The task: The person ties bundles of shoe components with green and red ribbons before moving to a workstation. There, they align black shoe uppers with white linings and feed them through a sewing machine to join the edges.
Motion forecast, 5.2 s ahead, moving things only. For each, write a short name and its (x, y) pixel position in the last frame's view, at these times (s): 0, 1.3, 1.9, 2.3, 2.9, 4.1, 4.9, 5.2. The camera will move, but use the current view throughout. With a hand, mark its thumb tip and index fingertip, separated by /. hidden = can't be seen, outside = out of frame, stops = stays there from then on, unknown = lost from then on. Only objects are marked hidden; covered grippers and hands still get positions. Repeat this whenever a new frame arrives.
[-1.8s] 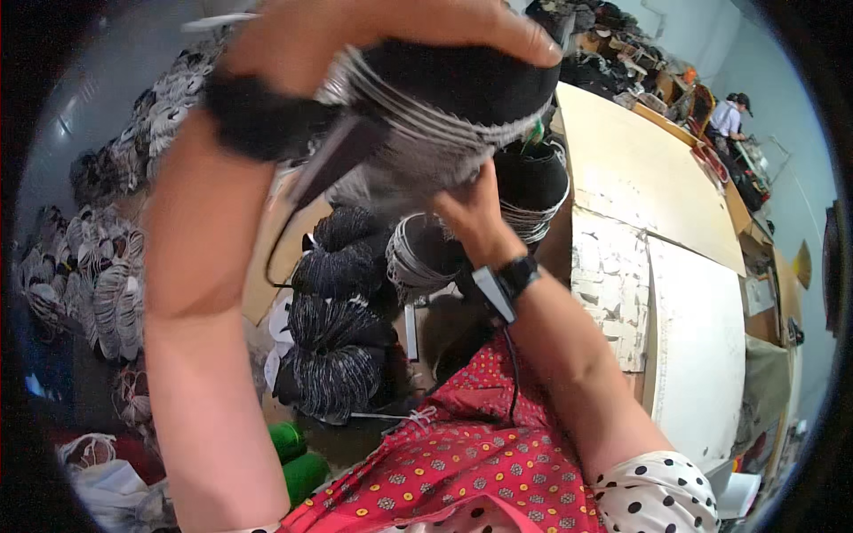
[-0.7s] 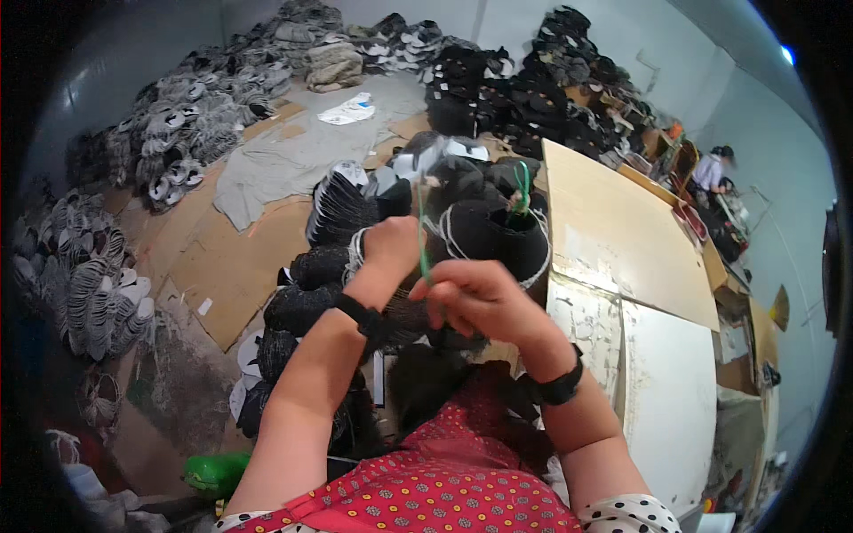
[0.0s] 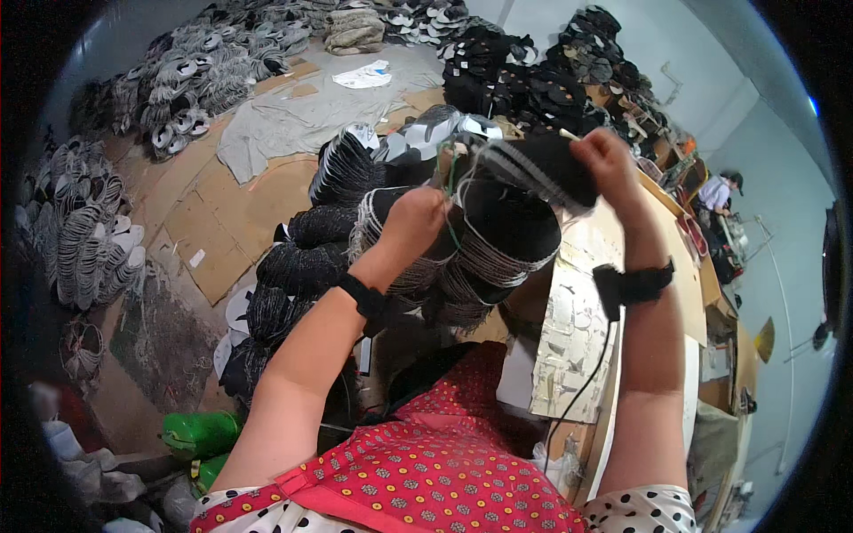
small bunch of black shoe uppers: (540, 171) (389, 204) (389, 204) (389, 204) (389, 204) hidden hidden hidden
green ribbon: (453, 193) (475, 138) (439, 201) (455, 193) (467, 202) (459, 177) (428, 207) (471, 193)
left hand: (446, 207)/(443, 199) (467, 208)/(465, 196) (481, 150)/(485, 177) (481, 165)/(481, 183) (486, 169)/(487, 178) (504, 150)/(523, 177) (371, 196)/(372, 204) (468, 153)/(482, 170)
right hand: (568, 141)/(579, 151) (500, 135)/(492, 137) (628, 163)/(613, 177) (551, 182)/(550, 193) (547, 193)/(549, 196) (577, 169)/(558, 180) (491, 164)/(504, 168) (492, 143)/(483, 154)

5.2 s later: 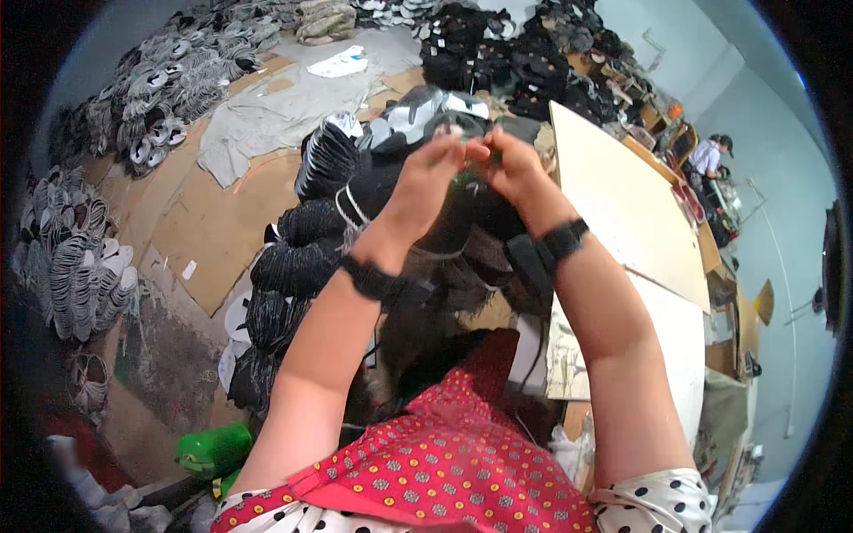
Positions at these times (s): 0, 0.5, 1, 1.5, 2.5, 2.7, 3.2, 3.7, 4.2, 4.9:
stack of black shoe uppers with white stitched edges: (426, 233) (426, 233) (426, 233) (426, 233) (426, 233) (426, 233) (426, 233) (426, 233) (389, 239) (276, 21)
stack of black shoe uppers with white stitched edges: (490, 247) (490, 247) (490, 247) (490, 247) (490, 247) (490, 247) (490, 247) (490, 247) (505, 243) (456, 63)
green ribbon: (467, 176) (459, 213) (509, 161) (496, 171) (450, 169) (462, 149) (501, 177) (507, 173) (487, 150) (434, 32)
left hand: (466, 137)/(480, 153) (425, 215)/(434, 238) (456, 170)/(438, 125) (492, 197)/(498, 187) (461, 195)/(440, 198) (480, 183)/(462, 190) (482, 195)/(489, 194) (456, 189)/(456, 191) (472, 315)/(468, 315) (569, 136)/(551, 109)
right hand: (485, 122)/(477, 135) (483, 125)/(484, 141) (526, 140)/(514, 157) (520, 174)/(518, 193) (475, 177)/(486, 179) (472, 153)/(484, 166) (509, 150)/(499, 145) (491, 157)/(497, 127) (508, 167)/(502, 148) (431, 152)/(412, 122)

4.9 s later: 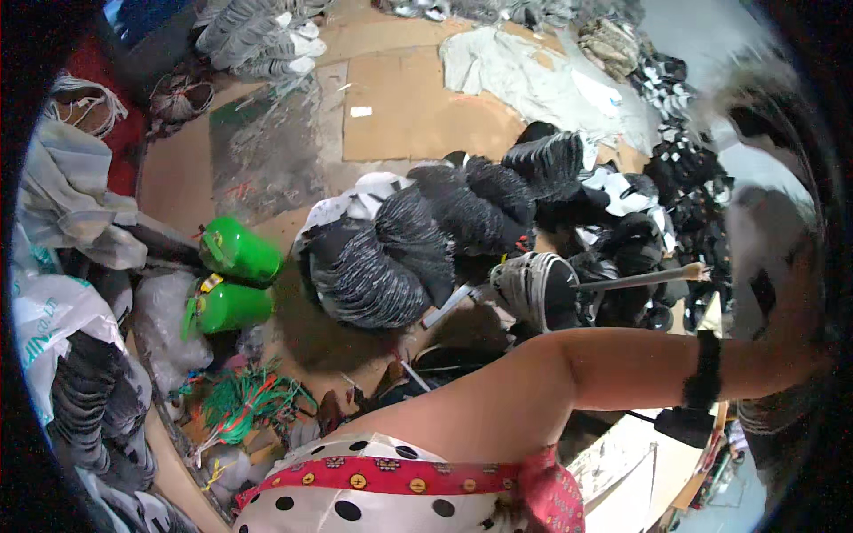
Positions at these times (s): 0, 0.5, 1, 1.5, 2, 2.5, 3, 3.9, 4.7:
stack of black shoe uppers with white stitched edges: (773, 173) outside (474, 109) stops
stack of black shoe uppers with white stitched edges: (773, 280) (635, 81) (468, 137) stops
green ribbon: (743, 205) (788, 100) hidden hidden hidden hidden hidden hidden hidden
left hand: (765, 360)/(768, 338) outside (579, 337)/(573, 339) unknown

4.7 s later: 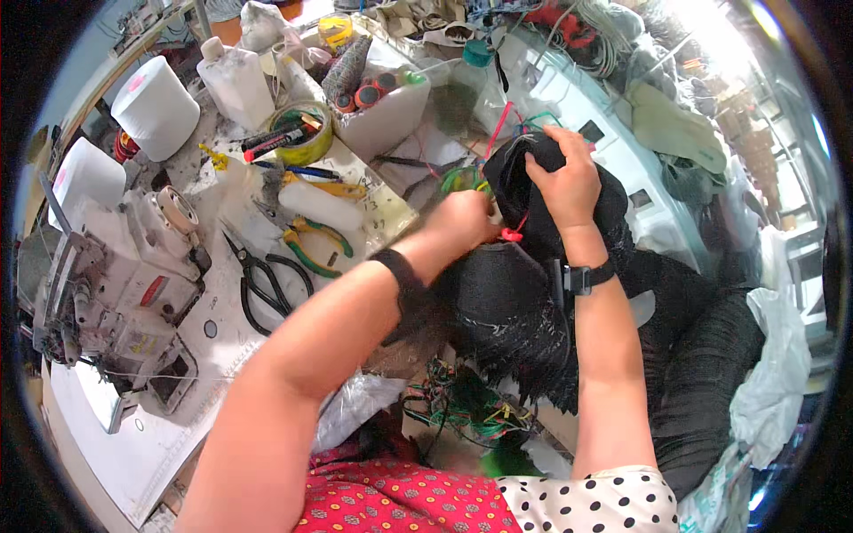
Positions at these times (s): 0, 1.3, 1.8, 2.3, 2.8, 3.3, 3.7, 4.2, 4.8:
red ribbon: (510, 235) (426, 216) (459, 235) hidden hidden hidden hidden hidden hidden
left hand: (500, 228)/(487, 220) (364, 218)/(348, 221) (295, 171)/(318, 184) unknown
right hand: (533, 155)/(547, 130) (516, 188)/(521, 190) (412, 240)/(440, 187) (460, 184)/(451, 178) unknown

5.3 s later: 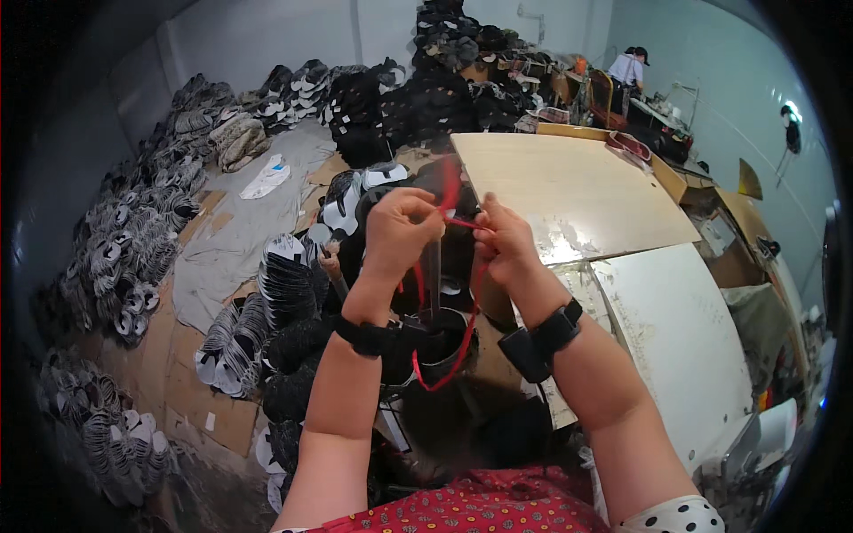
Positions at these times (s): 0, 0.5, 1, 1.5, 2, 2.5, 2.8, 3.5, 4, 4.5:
red ribbon: (453, 366) (449, 352) (400, 329) (375, 327) (399, 338) (387, 343) (397, 356) hidden hidden hidden
left hand: (434, 218)/(433, 216) (369, 275)/(364, 256) (302, 257)/(295, 255) (326, 253)/(325, 251) (306, 258)/(315, 255) (345, 249)/(351, 239) (308, 245)/(303, 232) (606, 484)/(609, 485) outside outside
right hand: (488, 196)/(480, 206) (392, 286)/(394, 274) (379, 223)/(385, 223) (335, 248)/(334, 248) (341, 273)/(335, 263) (355, 231)/(343, 236) (381, 249)/(383, 242) outside unknown

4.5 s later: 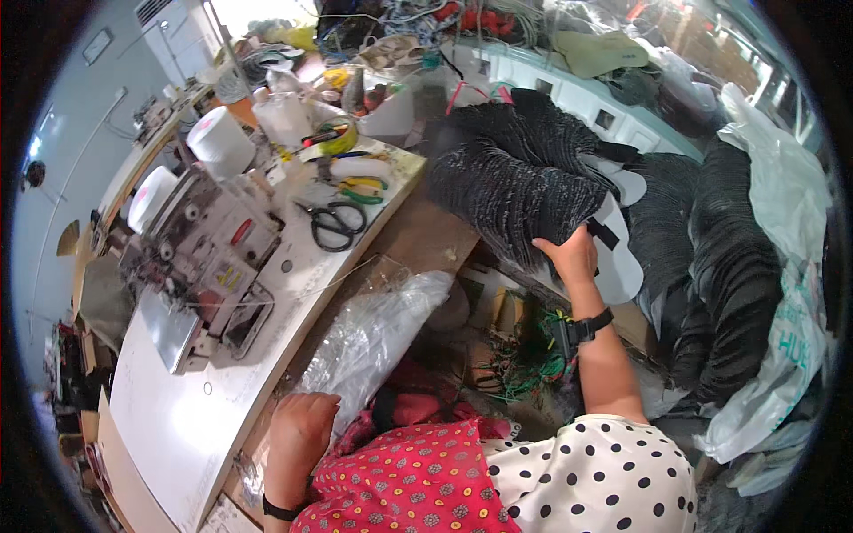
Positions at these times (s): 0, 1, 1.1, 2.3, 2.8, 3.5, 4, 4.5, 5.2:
stack of flat black uppers with white lining: (520, 203) (262, 440) (265, 436) (259, 427) stops
single black shoe upper with white lining: hidden (275, 406) (277, 404) (197, 335) (174, 342) (169, 299) (175, 337) (167, 329) (155, 307)
left hand: (332, 412)/(334, 405) (236, 415)/(218, 397) (225, 408)/(216, 394) (151, 365)/(165, 348) (157, 350)/(171, 361) (186, 361)/(183, 349) (165, 334)/(165, 310) (142, 336)/(153, 338) (156, 340)/(166, 347)
right hand: (536, 241)/(568, 225) (272, 401)/(240, 376) (273, 394)/(241, 368) (204, 305)/(204, 305) (220, 332)/(202, 321) (200, 341)/(200, 340) (218, 345)/(209, 336) (218, 336)/(207, 332) (266, 376)/(249, 363)

